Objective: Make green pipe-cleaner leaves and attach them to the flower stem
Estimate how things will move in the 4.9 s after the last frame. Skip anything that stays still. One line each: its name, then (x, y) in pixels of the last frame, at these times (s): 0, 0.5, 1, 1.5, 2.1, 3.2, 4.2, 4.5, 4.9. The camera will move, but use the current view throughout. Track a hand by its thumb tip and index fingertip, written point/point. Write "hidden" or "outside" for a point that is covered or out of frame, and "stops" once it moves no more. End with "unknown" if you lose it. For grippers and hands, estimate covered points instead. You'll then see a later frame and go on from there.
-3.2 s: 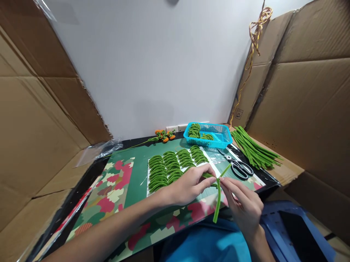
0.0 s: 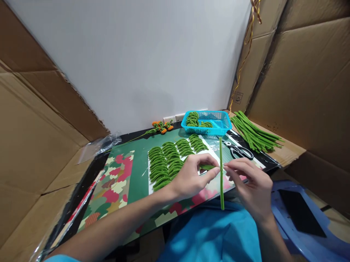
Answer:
green pipe-cleaner leaf piece: (221, 169) (219, 170) (215, 174) (216, 169) (218, 166) (229, 163) (235, 162) (228, 160) (234, 158)
left hand: (223, 171)/(221, 173) (220, 172)/(219, 174) (212, 177)/(212, 182) (216, 172)/(216, 174) (224, 169)/(220, 170) (219, 163)/(214, 167) (227, 168)/(219, 171) (219, 154)/(214, 154) (221, 158)/(216, 164)
right hand: (227, 170)/(224, 170) (227, 174)/(218, 173) (215, 170)/(215, 179) (219, 171)/(215, 174) (221, 167)/(220, 176) (228, 159)/(230, 173) (235, 158)/(230, 166) (226, 160)/(227, 164) (234, 160)/(232, 159)

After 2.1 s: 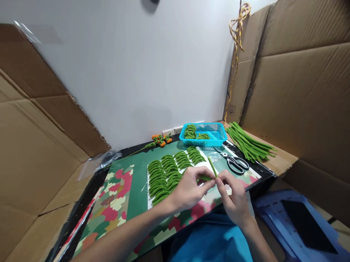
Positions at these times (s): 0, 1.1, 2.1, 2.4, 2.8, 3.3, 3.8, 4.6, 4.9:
green pipe-cleaner leaf piece: (215, 178) (225, 175) (230, 174) (224, 173) (229, 171) (211, 181) (214, 179) (217, 183) (219, 187)
left hand: (220, 181)/(217, 183) (215, 176)/(212, 180) (222, 180)/(216, 183) (215, 167)/(211, 167) (217, 171)/(214, 177) (216, 171)/(211, 177) (218, 177)/(215, 182) (221, 181)/(212, 188) (221, 184)/(220, 195)
right hand: (219, 179)/(218, 188) (224, 171)/(227, 185) (230, 170)/(227, 178) (223, 172)/(224, 176) (230, 172)/(228, 171) (209, 185)/(207, 189) (213, 186)/(214, 188) (245, 183)/(222, 175) (225, 185)/(223, 182)

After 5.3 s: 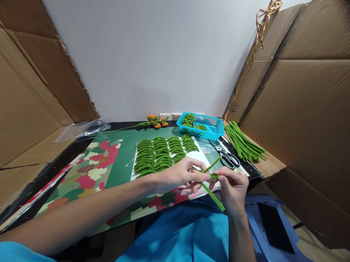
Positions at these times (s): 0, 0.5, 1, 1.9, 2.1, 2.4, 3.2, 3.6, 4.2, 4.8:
green pipe-cleaner leaf piece: (210, 177) (209, 181) (207, 180) (199, 172) (200, 175) (202, 178) (200, 170) (202, 176) stops
left hand: (214, 178)/(207, 183) (213, 185)/(206, 187) (214, 183)/(211, 189) (213, 173)/(204, 175) (215, 177)/(202, 178) (214, 176)/(204, 179) (207, 163)/(204, 166) (211, 170)/(206, 179) (205, 178)/(200, 183) (206, 180)/(201, 185)
right hand: (217, 175)/(214, 173) (217, 180)/(212, 178) (216, 174)/(211, 176) (209, 172)/(207, 180) (210, 170)/(208, 179) (210, 169)/(206, 177) (214, 169)/(212, 166) (219, 167)/(213, 164) (207, 171)/(207, 173) (211, 176)/(208, 178)

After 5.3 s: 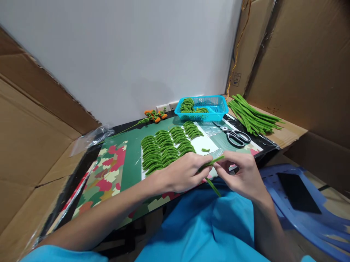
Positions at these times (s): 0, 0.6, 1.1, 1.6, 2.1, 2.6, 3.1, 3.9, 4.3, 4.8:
green pipe-cleaner leaf piece: (209, 167) (211, 164) (210, 167) (209, 170) (208, 173) (209, 174) (208, 167) (207, 158) (212, 160) (211, 160)
left hand: (212, 170)/(210, 176) (212, 165)/(209, 176) (214, 168)/(216, 179) (213, 174)/(214, 184) (216, 175)/(215, 183) (218, 178)/(215, 186) (217, 166)/(216, 178) (216, 153)/(211, 158) (221, 165)/(218, 171) (216, 165)/(211, 172)
right hand: (216, 164)/(220, 172) (212, 160)/(218, 166) (213, 162)/(216, 163) (210, 162)/(216, 167) (217, 169)/(213, 167) (216, 171)/(216, 169) (213, 160)/(215, 163) (217, 156)/(216, 157) (216, 157)/(219, 166) (214, 155)/(218, 163)

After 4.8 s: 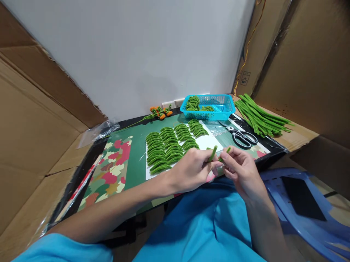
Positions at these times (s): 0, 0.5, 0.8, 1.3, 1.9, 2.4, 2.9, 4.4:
left hand: (222, 164)/(216, 170) (228, 162)/(221, 169) (223, 149)/(221, 157) (226, 158)/(225, 165) (232, 168)/(221, 182) (227, 162)/(222, 179) (226, 163)/(222, 183) (226, 163)/(229, 180)
right hand: (221, 153)/(224, 161) (221, 152)/(222, 161) (228, 147)/(225, 153) (223, 151)/(222, 151) (218, 157)/(222, 163) (220, 151)/(225, 165) (221, 150)/(221, 149) (221, 153)/(221, 151)

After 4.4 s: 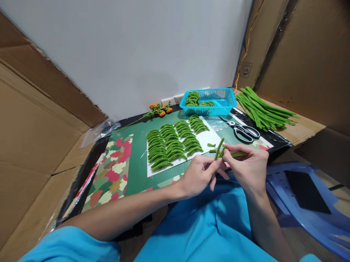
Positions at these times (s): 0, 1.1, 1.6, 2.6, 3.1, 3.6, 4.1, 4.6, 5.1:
green pipe-cleaner leaf piece: (220, 154) (221, 154) (216, 150) (220, 160) (222, 157) (209, 148) (213, 154) (218, 154) (221, 156)
left hand: (227, 160)/(230, 176) (224, 163)/(228, 178) (220, 154)/(226, 172) (219, 157)/(211, 177) (222, 158)/(220, 178) (212, 150)/(217, 156) (216, 153)/(219, 164) (223, 163)/(220, 175) (225, 162)/(223, 168)
right hand: (221, 149)/(221, 147) (221, 152)/(222, 151) (225, 145)/(223, 133) (221, 159)/(224, 152) (224, 156)/(225, 149) (226, 153)/(224, 141) (218, 151)/(219, 150) (214, 157)/(217, 158) (220, 151)/(223, 160)

